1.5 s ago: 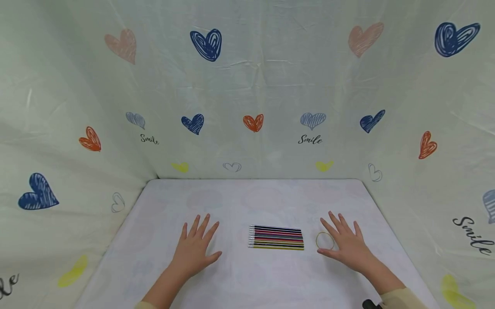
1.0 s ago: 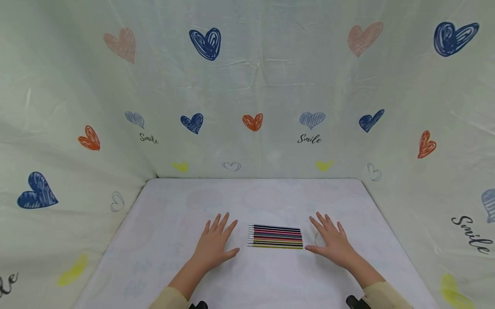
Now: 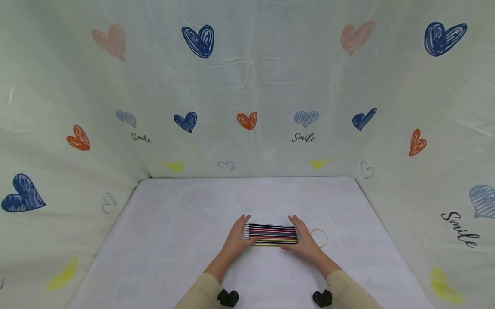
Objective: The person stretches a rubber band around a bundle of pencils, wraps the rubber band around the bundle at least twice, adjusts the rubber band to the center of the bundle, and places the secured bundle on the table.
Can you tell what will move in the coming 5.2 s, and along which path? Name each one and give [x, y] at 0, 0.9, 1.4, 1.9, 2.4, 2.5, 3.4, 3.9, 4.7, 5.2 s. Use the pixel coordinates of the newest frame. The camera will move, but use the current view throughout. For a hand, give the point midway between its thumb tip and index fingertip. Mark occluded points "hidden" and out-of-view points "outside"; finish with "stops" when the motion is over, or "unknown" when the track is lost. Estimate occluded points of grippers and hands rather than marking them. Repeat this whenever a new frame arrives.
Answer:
bundle of colored pencils: [271, 235] [271, 235] [271, 235] [271, 235] [272, 237] [272, 237] [271, 242] [272, 242] [268, 250] [255, 241]
left hand: [250, 229] [257, 229] [259, 231] [259, 235] [257, 236] [258, 237] [258, 246] [258, 250] [253, 259] [241, 253]
right hand: [283, 233] [280, 233] [277, 234] [277, 235] [281, 237] [281, 238] [281, 246] [283, 249] [279, 258] [267, 252]

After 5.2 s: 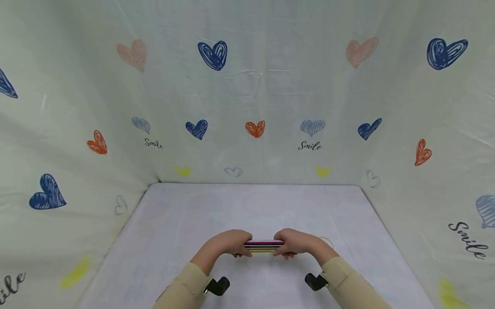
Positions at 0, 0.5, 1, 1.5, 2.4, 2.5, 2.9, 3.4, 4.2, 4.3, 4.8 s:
bundle of colored pencils: [261, 245] [252, 239] [256, 240] [253, 235] [255, 235] [255, 235] [256, 236] [256, 237] [244, 241] [240, 242] [234, 246]
left hand: [247, 257] [240, 255] [248, 256] [240, 246] [246, 244] [246, 243] [249, 244] [249, 244] [236, 250] [232, 252] [226, 256]
right hand: [273, 257] [264, 248] [263, 248] [265, 235] [266, 224] [266, 224] [268, 222] [269, 223] [294, 237] [300, 239] [319, 247]

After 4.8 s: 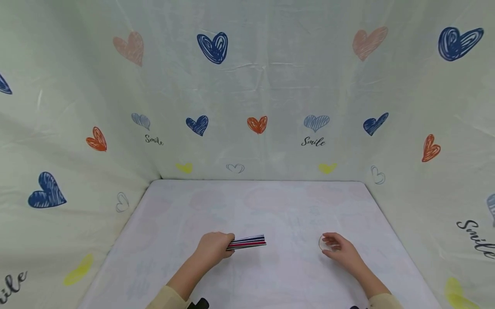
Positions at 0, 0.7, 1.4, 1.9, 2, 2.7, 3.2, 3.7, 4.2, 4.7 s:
yellow rubber band: [327, 244] [330, 244] [339, 247] [330, 254] [323, 253] [293, 246] [281, 250] [275, 248] [272, 242] [268, 244]
right hand: [322, 245] [332, 252] [344, 255] [328, 246] [323, 245] [291, 239] [277, 243] [271, 243] [273, 237] [257, 243]

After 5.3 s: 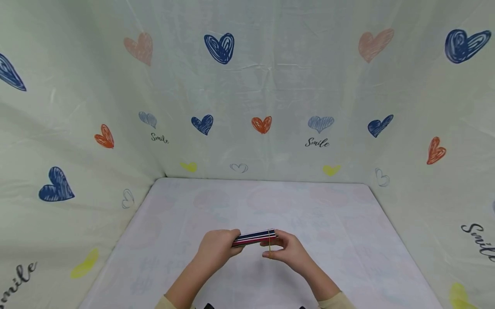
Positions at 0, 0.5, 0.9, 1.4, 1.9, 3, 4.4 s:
bundle of colored pencils: [244, 239] [238, 234] [244, 245] [249, 251] [250, 252] [249, 234] [251, 245]
yellow rubber band: [270, 241] [263, 242] [262, 252] [263, 254] [260, 259] [273, 227] [274, 248]
left hand: [235, 249] [232, 244] [238, 256] [241, 262] [244, 261] [246, 243] [242, 250]
right hand: [260, 249] [256, 267] [253, 274] [256, 275] [248, 281] [292, 229] [262, 249]

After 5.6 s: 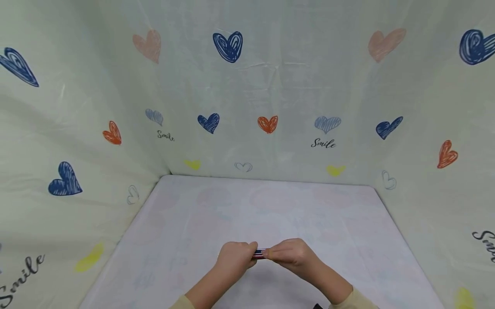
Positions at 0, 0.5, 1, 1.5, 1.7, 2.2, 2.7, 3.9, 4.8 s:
bundle of colored pencils: [257, 254] [256, 253] [252, 248] [252, 242] [256, 246] [254, 242] [252, 236] [255, 245] [256, 237]
yellow rubber band: [268, 253] [278, 256] [277, 248] [275, 244] [278, 245] [279, 240] [278, 231] [279, 246] [281, 243]
left hand: [250, 259] [248, 259] [243, 255] [243, 248] [248, 252] [247, 249] [246, 245] [245, 246] [241, 233]
right hand: [264, 262] [272, 267] [280, 261] [272, 268] [268, 262] [272, 247] [284, 229] [275, 249] [278, 247]

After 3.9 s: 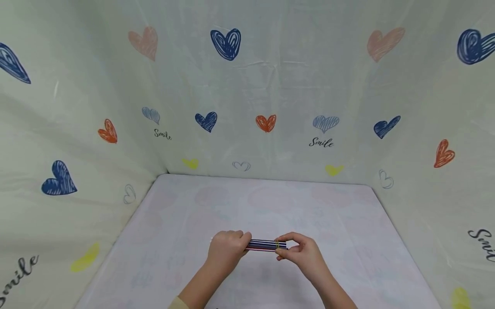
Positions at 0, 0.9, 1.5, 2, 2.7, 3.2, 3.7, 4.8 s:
bundle of colored pencils: [253, 245] [254, 237] [256, 235] [258, 230] [262, 236] [261, 234] stops
yellow rubber band: [277, 245] [279, 242] [281, 237] [286, 230] [287, 235] [284, 235] stops
left hand: [243, 246] [239, 232] [238, 228] [237, 222] [244, 235] [241, 231] stops
right hand: [273, 249] [276, 246] [280, 241] [285, 234] [279, 239] [275, 237] [272, 239] [280, 239]

